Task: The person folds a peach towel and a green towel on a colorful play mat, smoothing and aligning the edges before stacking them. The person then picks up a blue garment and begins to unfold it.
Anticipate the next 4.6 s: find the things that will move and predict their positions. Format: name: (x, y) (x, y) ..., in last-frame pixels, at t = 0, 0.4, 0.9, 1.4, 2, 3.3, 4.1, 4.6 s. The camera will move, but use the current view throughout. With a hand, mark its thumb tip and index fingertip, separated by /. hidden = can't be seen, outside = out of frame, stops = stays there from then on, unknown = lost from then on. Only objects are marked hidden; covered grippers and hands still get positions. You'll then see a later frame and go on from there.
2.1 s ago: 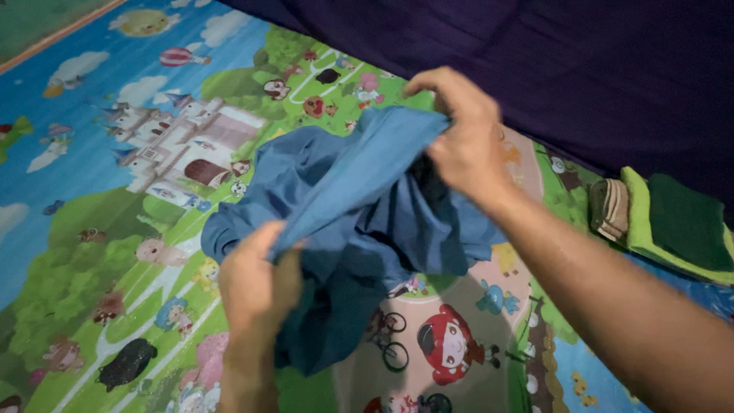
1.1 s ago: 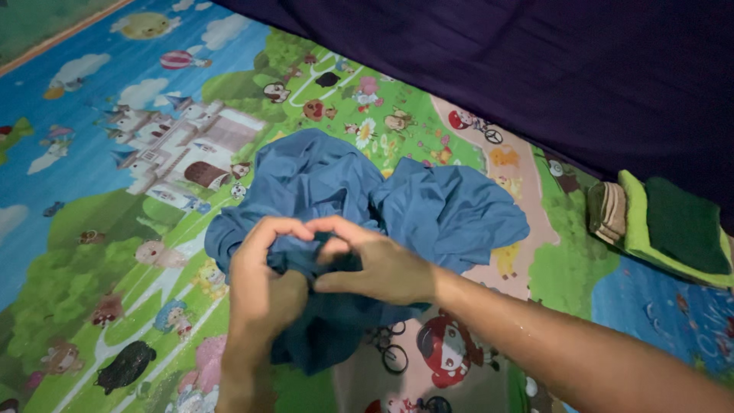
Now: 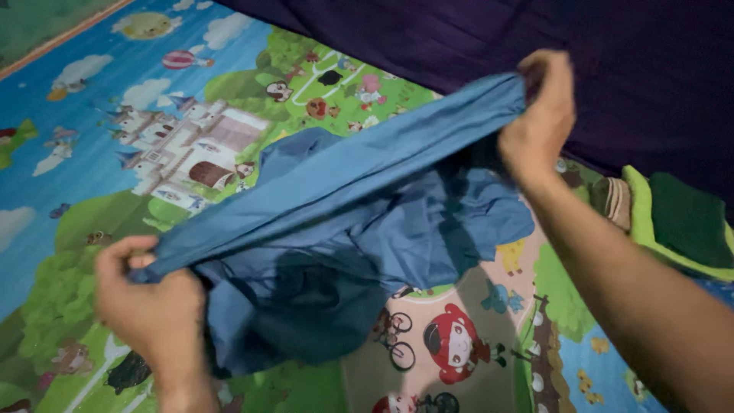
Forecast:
blue garment: (344, 224) (334, 212) (336, 236) (334, 239) (330, 226) (334, 233) stops
left hand: (181, 249)/(150, 239) (349, 255)/(340, 229) (313, 261)/(310, 243) (432, 326)/(441, 294) (369, 278)/(366, 259) (347, 302)/(348, 285) (308, 289)/(313, 291) (352, 287)/(358, 248)
right hand: (519, 84)/(527, 65) (358, 259)/(345, 226) (454, 146)/(465, 135) (507, 191)/(511, 187) (488, 208)/(491, 185) (430, 283)/(409, 269) (404, 268)/(406, 261) (427, 233)/(422, 228)

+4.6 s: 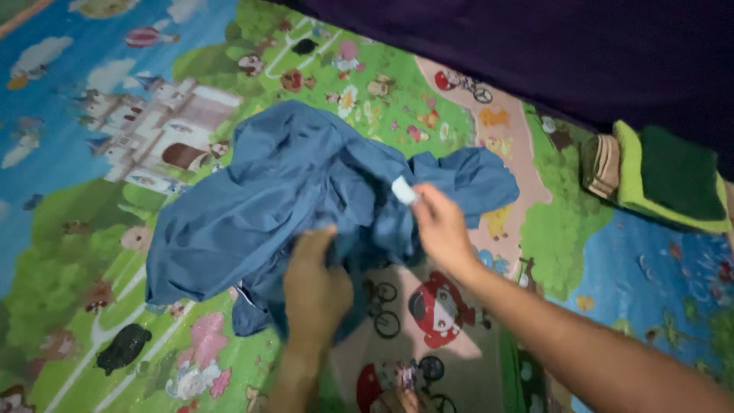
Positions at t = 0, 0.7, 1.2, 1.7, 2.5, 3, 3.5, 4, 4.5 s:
blue garment: (310, 206) (309, 201) (313, 198) (309, 202) (313, 203) (318, 205) (330, 204) (350, 213) (359, 218)
left hand: (330, 260)/(333, 221) (362, 260)/(359, 223) (327, 248)/(334, 226) (372, 261)/(373, 242) (385, 271)/(366, 240) (376, 273)/(374, 251) (333, 225)/(325, 211) (395, 201)/(377, 133) (422, 211)/(409, 201)
right hand: (409, 201)/(404, 196) (374, 234)/(369, 220) (396, 243)/(390, 225) (400, 239)/(405, 231) (389, 260)/(378, 239) (394, 260)/(381, 234) (410, 284)/(422, 276) (464, 228)/(444, 208) (486, 224)/(489, 189)

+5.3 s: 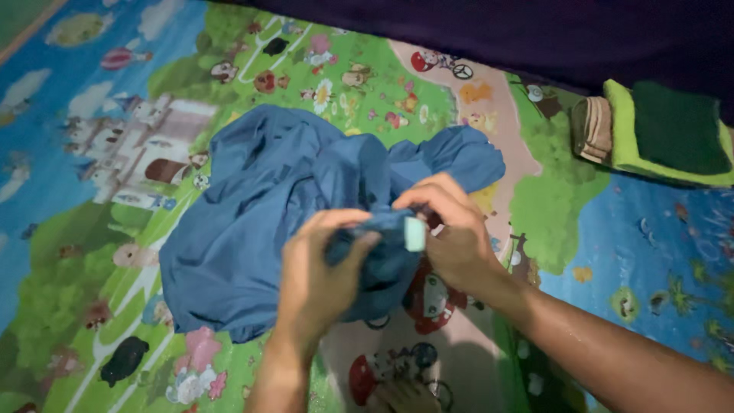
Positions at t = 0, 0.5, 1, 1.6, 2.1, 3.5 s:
blue garment: (310, 212) (295, 213) (293, 215) (297, 210) (295, 213) (308, 213)
left hand: (373, 240)/(362, 211) (315, 233)/(313, 227) (297, 233)/(299, 228) (317, 233)/(312, 220) (385, 253)/(368, 245) (221, 213)/(184, 200)
right hand: (405, 222)/(409, 210) (405, 226)/(394, 210) (401, 229)/(395, 225) (408, 236)/(405, 235) (394, 233)/(409, 240) (462, 205)/(447, 188)

